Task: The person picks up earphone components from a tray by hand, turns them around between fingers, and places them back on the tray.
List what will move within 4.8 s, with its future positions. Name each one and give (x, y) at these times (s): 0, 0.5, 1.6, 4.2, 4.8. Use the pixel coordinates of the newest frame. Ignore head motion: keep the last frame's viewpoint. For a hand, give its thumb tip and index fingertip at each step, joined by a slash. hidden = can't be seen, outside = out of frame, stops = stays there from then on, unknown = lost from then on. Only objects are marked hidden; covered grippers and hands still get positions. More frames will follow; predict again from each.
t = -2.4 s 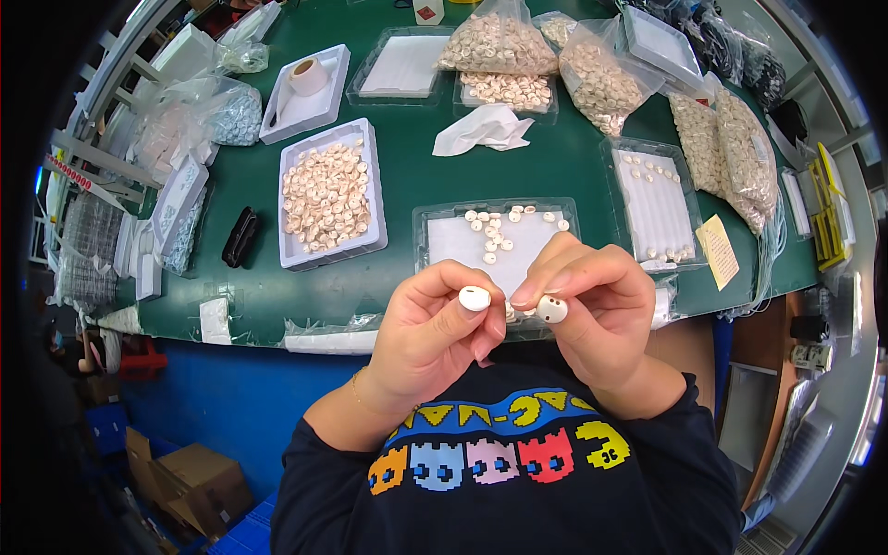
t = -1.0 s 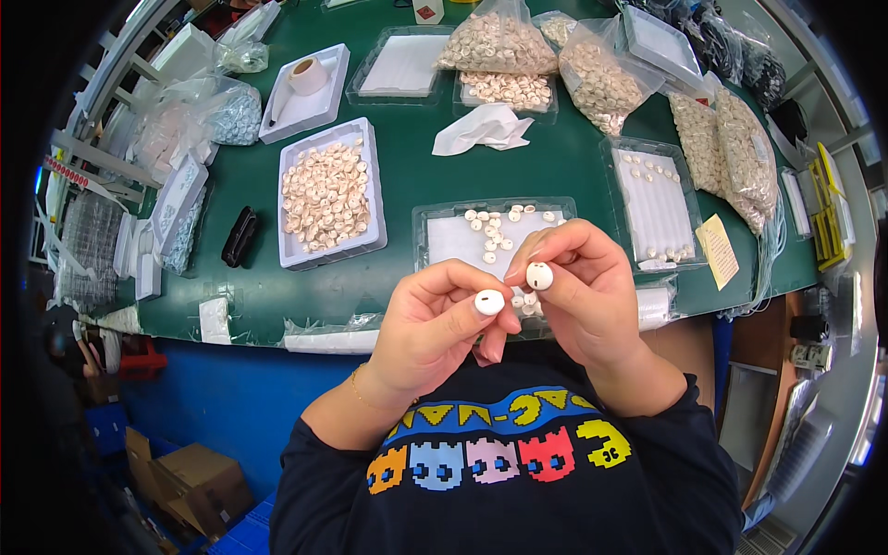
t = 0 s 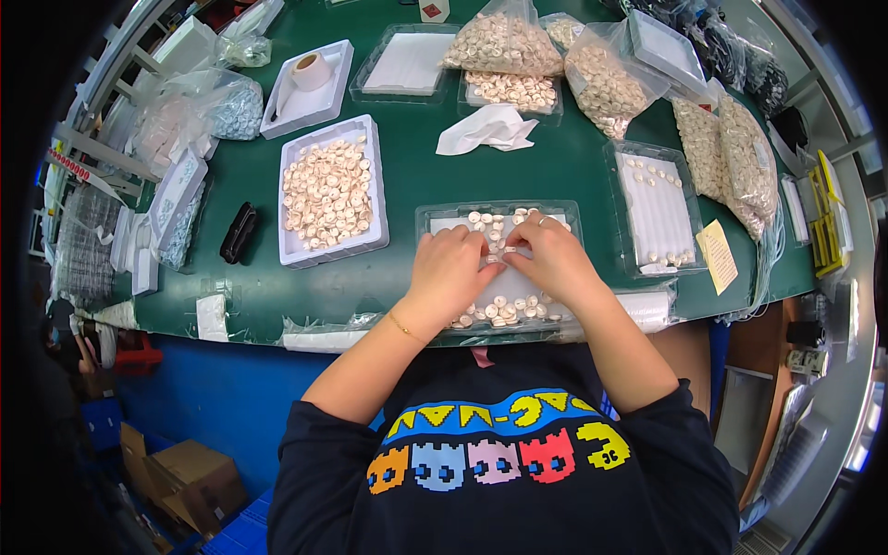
clear plastic tray with white liner: (501, 269) (501, 269) (501, 269) (501, 269) (526, 254)
left hand: (492, 264)/(481, 259) (503, 269)/(490, 272) (490, 312)/(491, 292) (388, 215)/(365, 176) (449, 221)/(423, 187)
right hand: (514, 256)/(516, 247) (522, 236)/(521, 232) (527, 303)/(532, 288) (577, 241)/(574, 223) (609, 228)/(598, 206)

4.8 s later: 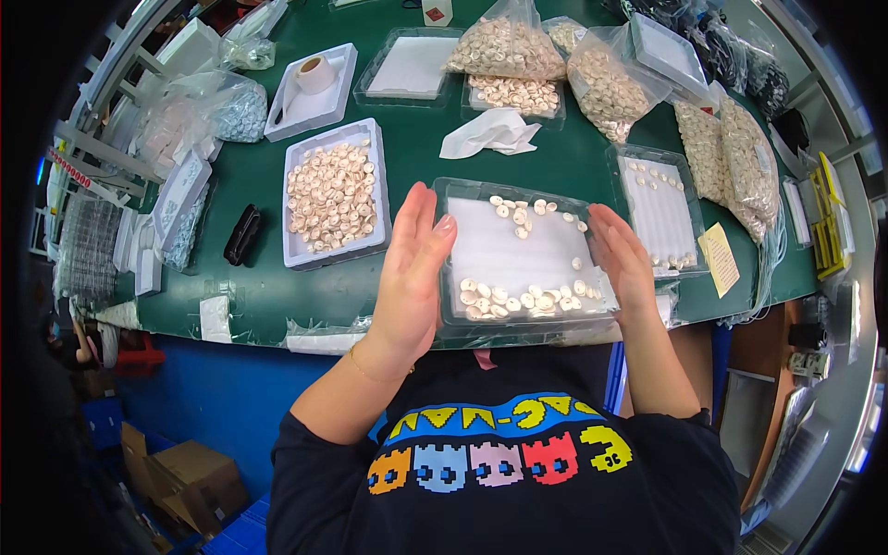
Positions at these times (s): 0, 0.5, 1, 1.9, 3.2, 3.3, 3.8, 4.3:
clear plastic tray with white liner: (524, 258) (514, 245) (497, 250) (498, 265) stops
left hand: (447, 226)/(421, 192) (405, 231)/(402, 210) (410, 241)/(411, 217) (490, 282)/(485, 278) (489, 317)/(497, 291) (491, 321)/(492, 288) (492, 325)/(486, 293) (484, 316)/(496, 307)
right hand: (608, 230)/(597, 208) (584, 216)/(580, 178) (564, 230)/(558, 198) (552, 287)/(549, 284) (535, 308)/(534, 290) (532, 315)/(537, 293) (526, 326)/(537, 303) (537, 311)/(533, 286)

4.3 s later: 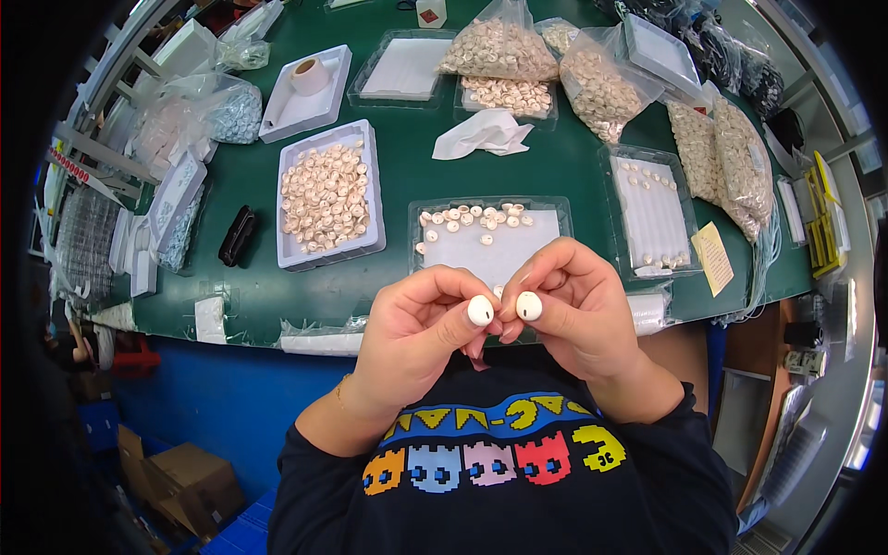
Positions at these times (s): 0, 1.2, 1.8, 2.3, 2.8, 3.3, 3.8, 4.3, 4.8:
white earphone shell: (480, 311) (487, 318) (467, 318) (460, 301) (452, 252) hidden hidden hidden hidden
white earphone shell: (529, 307) (548, 306) (540, 287) (528, 297) hidden hidden hidden hidden hidden
white earphone shell: hidden hidden hidden hidden hidden hidden hidden (483, 276) (489, 297)
white earphone shell: hidden hidden hidden hidden hidden hidden hidden (504, 263) (515, 296)
left hand: (477, 311)/(489, 303) (484, 318)/(493, 310) (474, 317)/(489, 315) (456, 299)/(474, 316) (445, 259)/(465, 235) (446, 252)/(445, 240) (471, 302)/(465, 289) (480, 279)/(485, 274) (482, 306)/(478, 288)
right hand: (529, 306)/(525, 282) (538, 311)/(537, 285) (535, 289)/(542, 268) (534, 296)/(524, 275) (515, 255)/(502, 246) (511, 285)/(507, 277) (506, 292)/(508, 285) (513, 272)/(512, 259) (517, 301)/(519, 285)

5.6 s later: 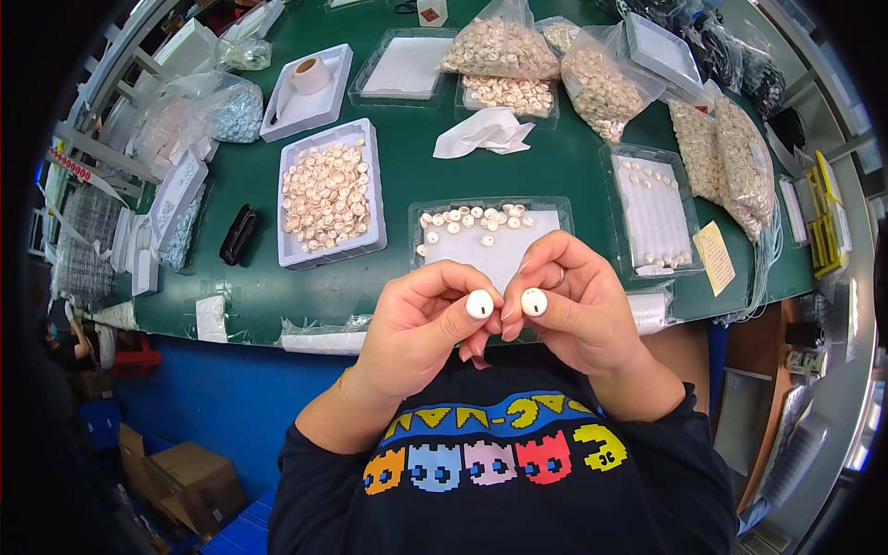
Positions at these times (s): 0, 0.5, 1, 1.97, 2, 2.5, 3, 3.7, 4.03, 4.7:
white earphone shell: (479, 305) (479, 310) (450, 260) hidden hidden hidden hidden hidden hidden hidden
white earphone shell: hidden hidden hidden hidden hidden (485, 269) (491, 298) (485, 297) (479, 296) (481, 282)
white earphone shell: hidden hidden hidden hidden hidden (520, 269) (520, 294) (528, 291) (535, 290) (541, 266)
left hand: (478, 299)/(492, 298) (479, 309)/(493, 306) (449, 265)/(465, 239) (482, 304)/(483, 299) (481, 304)/(483, 299) (475, 275)/(488, 260) (487, 311)/(473, 256) (481, 297)/(487, 285) (478, 292)/(493, 288) (478, 278)/(487, 285)
right hand: (536, 297)/(528, 269) (536, 298)/(526, 277) (510, 264)/(499, 254) (508, 308)/(510, 301) (508, 308)/(510, 301) (524, 275)/(518, 263) (517, 307)/(523, 281) (529, 294)/(532, 266) (537, 286)/(527, 266) (543, 265)/(535, 246)

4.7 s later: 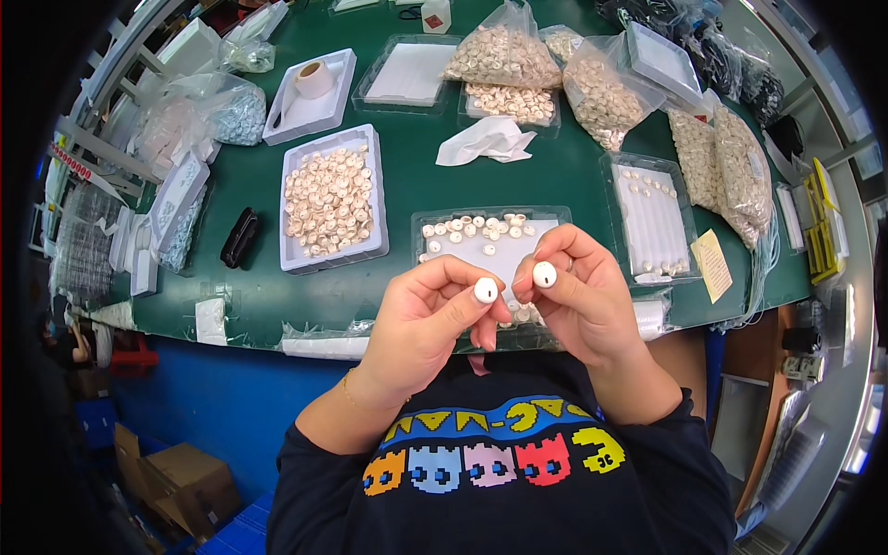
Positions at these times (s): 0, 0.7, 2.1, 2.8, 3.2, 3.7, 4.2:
white earphone shell: (486, 290) (356, 192) hidden hidden hidden hidden hidden
white earphone shell: hidden hidden (514, 295) (522, 309) (539, 306) (537, 299) (501, 283)
left hand: (483, 286)/(491, 293) (361, 181)/(374, 165) (483, 310)/(484, 271) (483, 318)/(483, 296) (478, 310)/(498, 310) (478, 295)/(498, 304) (486, 298)/(501, 286)
right hand: (546, 273)/(539, 255) (515, 276)/(508, 269) (518, 299)/(508, 273) (523, 310)/(529, 280) (540, 303)/(533, 285) (540, 297)/(529, 283) (512, 278)/(505, 267)

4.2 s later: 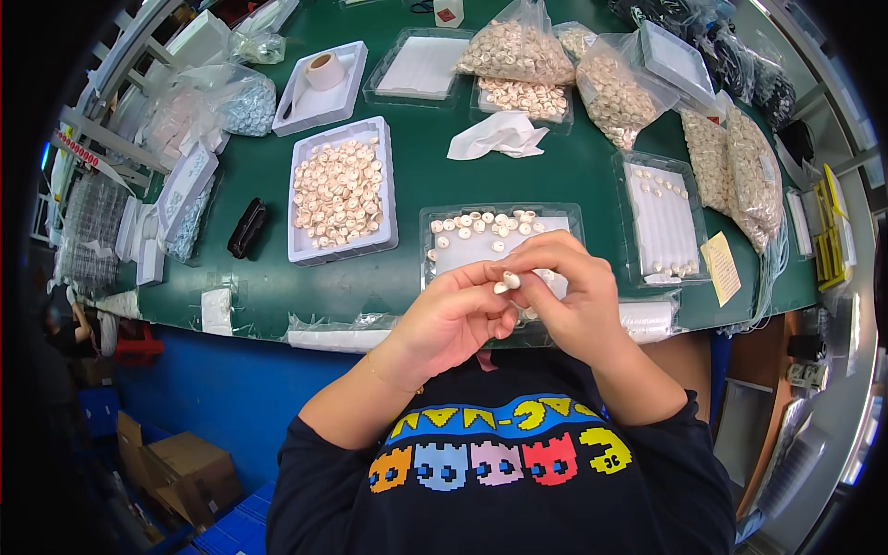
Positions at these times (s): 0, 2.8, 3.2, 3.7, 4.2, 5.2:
white earphone shell: hidden hidden (477, 240) (480, 235) (503, 305) (488, 312)
white earphone shell: hidden hidden hidden (523, 242) (529, 303) (545, 310)
left hand: (497, 293)/(512, 281) (477, 258)/(463, 252) (476, 247)/(476, 237) (465, 247)/(475, 240) (498, 311)/(500, 290) (489, 306)/(508, 310)
right hand: (524, 274)/(517, 262) (523, 258)/(521, 251) (528, 253)/(522, 245) (528, 252)/(524, 240) (533, 308)/(538, 293) (549, 307)/(534, 291)

